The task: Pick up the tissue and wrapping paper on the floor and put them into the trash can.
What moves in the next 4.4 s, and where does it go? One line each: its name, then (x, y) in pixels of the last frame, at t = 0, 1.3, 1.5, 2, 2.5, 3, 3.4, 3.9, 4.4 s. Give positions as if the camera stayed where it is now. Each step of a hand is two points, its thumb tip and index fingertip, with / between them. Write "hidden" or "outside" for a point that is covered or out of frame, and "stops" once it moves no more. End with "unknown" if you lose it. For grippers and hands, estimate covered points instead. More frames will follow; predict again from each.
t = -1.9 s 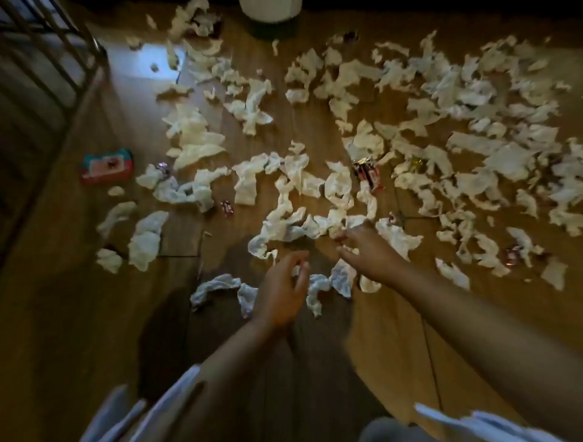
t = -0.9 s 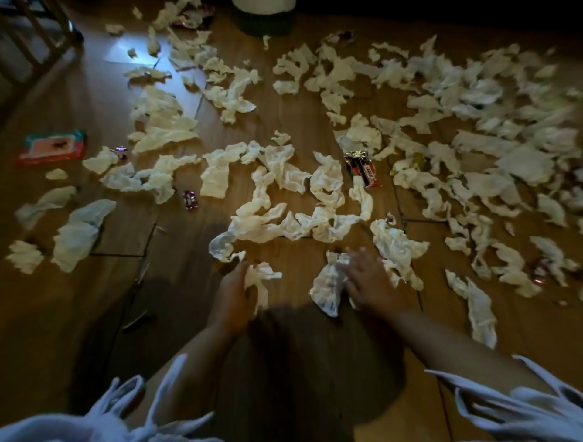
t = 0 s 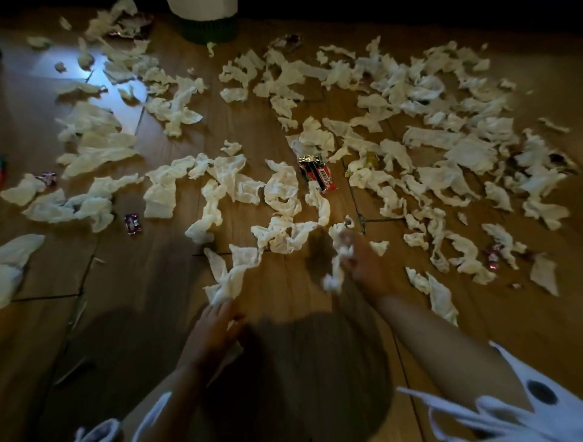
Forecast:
bunch of crumpled white tissues: (228, 296) (288, 292) (253, 311) (176, 280) hidden hidden hidden hidden hidden
bunch of crumpled white tissues: (339, 260) (356, 324) (323, 316) (285, 244) hidden hidden hidden hidden hidden
left hand: (245, 316)/(245, 302) (296, 284)/(294, 280) (264, 285)/(259, 270) (181, 225)/(189, 239) unknown
right hand: (340, 251)/(333, 234) (345, 313)/(344, 306) (312, 306)/(315, 299) (279, 234)/(283, 243) unknown

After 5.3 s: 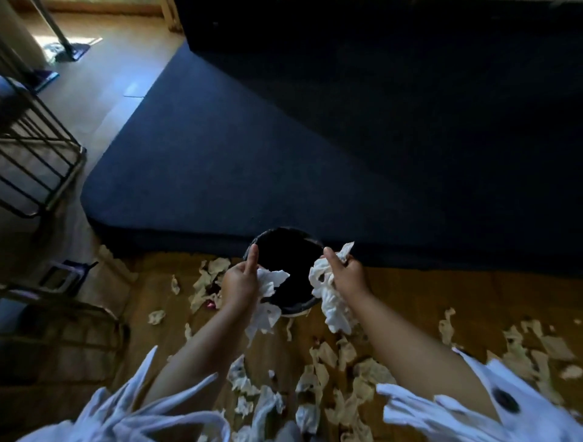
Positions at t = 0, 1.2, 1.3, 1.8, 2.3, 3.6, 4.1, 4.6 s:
left hand: (255, 245)/(262, 269) (291, 255)/(290, 267) (296, 261)/(290, 268) outside/(295, 423) unknown
right hand: (327, 248)/(326, 262) (313, 249)/(312, 245) (317, 257)/(317, 250) outside/(351, 421) unknown

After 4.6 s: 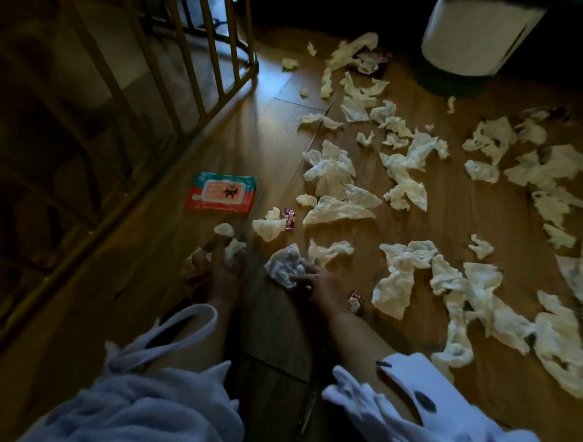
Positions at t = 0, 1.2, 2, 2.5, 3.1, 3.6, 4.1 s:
bunch of crumpled white tissues: (223, 256) (268, 243) (318, 236) (386, 266) (453, 309) (426, 310) (374, 283)
bunch of crumpled white tissues: (293, 264) (338, 298) (396, 277) (474, 280) (492, 308) (513, 299) (447, 268)
left hand: (240, 255)/(219, 254) (276, 235)/(265, 234) (329, 231)/(319, 217) (395, 264)/(388, 254) (467, 315)/(460, 299) (436, 315)/(430, 288) (374, 261)/(377, 273)
right hand: (295, 284)/(285, 270) (332, 299)/(331, 289) (386, 260)/(393, 249) (507, 257)/(506, 257) (501, 329)/(518, 329) (548, 291)/(531, 297) (420, 281)/(440, 263)

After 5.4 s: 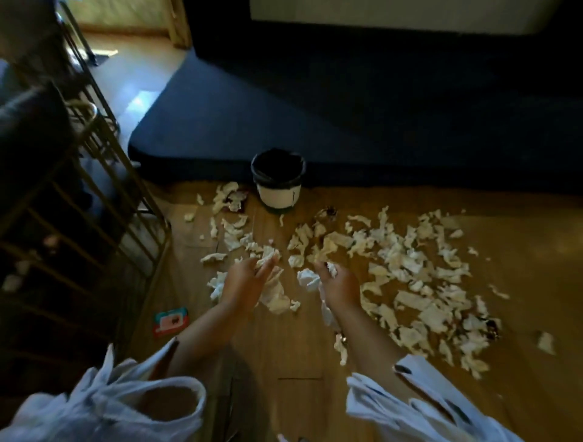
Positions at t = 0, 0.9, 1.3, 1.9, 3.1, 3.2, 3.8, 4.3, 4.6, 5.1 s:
red and teal wipes packet: (171, 321) (171, 321) (171, 321) (171, 321) (171, 321) (171, 321) (171, 321) (169, 323) (169, 324) (192, 302)
bunch of crumpled white tissues: (271, 283) (258, 168) (263, 138) (273, 163) hidden hidden hidden hidden hidden hidden
bunch of crumpled white tissues: (318, 285) (293, 168) (289, 138) (286, 164) hidden hidden hidden hidden hidden hidden
bunch of crumpled white tissues: (218, 285) (218, 285) (218, 285) (218, 285) (218, 285) (218, 285) (218, 285) (222, 293) (229, 290) (222, 309)
left hand: (274, 255)/(268, 275) (260, 145)/(260, 162) (255, 128)/(259, 132) (273, 157)/(270, 165) (246, 225)/(241, 224) (243, 238)/(239, 238) (203, 288)/(198, 286) (185, 309)/(179, 302) (183, 303)/(177, 305) (191, 287)/(187, 288)
right hand: (317, 259)/(318, 272) (294, 146)/(296, 156) (297, 134)/(296, 129) (286, 161)/(288, 161) (258, 218)/(254, 218) (257, 230)/(252, 229) (226, 278)/(223, 278) (216, 297)/(209, 286) (225, 282)/(222, 281) (223, 309)/(216, 310)

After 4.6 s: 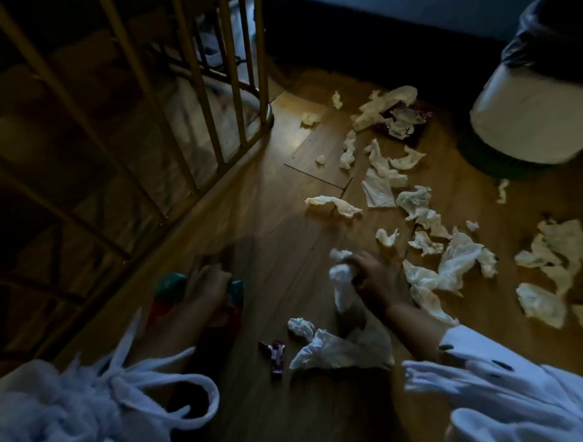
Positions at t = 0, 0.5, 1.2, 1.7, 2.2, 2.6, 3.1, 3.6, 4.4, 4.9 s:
red and teal wipes packet: (196, 303) (264, 284) (270, 289) (363, 302) (401, 310) (442, 325) (400, 284) (467, 237) outside outside
bunch of crumpled white tissues: (346, 292) (317, 328) (341, 338) (391, 364) (459, 354) (505, 419) (398, 297) (430, 259) outside outside
left hand: (241, 273)/(227, 269) (274, 245)/(263, 243) (272, 241)/(261, 246) (360, 257)/(350, 260) (387, 263)/(374, 263) (415, 275)/(407, 274) (379, 244)/(368, 248) (423, 197)/(410, 207) outside/(547, 14) outside
right hand: (350, 269)/(342, 263) (325, 339)/(305, 326) (333, 314)/(326, 292) (403, 362)/(396, 338) (473, 366)/(472, 348) (500, 434)/(495, 416) (406, 311)/(399, 291) (460, 244)/(455, 237) outside outside

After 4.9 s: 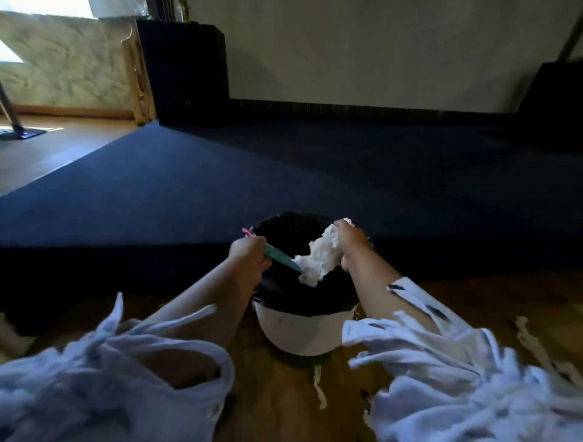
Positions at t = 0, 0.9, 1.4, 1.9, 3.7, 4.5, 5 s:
bunch of crumpled white tissues: outside outside outside outside (282, 386) (305, 248) hidden
bunch of crumpled white tissues: outside outside (379, 431) (335, 407) (337, 369) (343, 244) hidden
left hand: (266, 242)/(265, 243) outside outside outside/(258, 441) (282, 400)/(274, 369) (309, 239)/(302, 243) (295, 275)/(300, 274)
right hand: (335, 223)/(332, 230) outside outside/(377, 431) (315, 403)/(324, 376) (335, 347)/(336, 356) (345, 226)/(342, 231) (328, 258)/(318, 256)

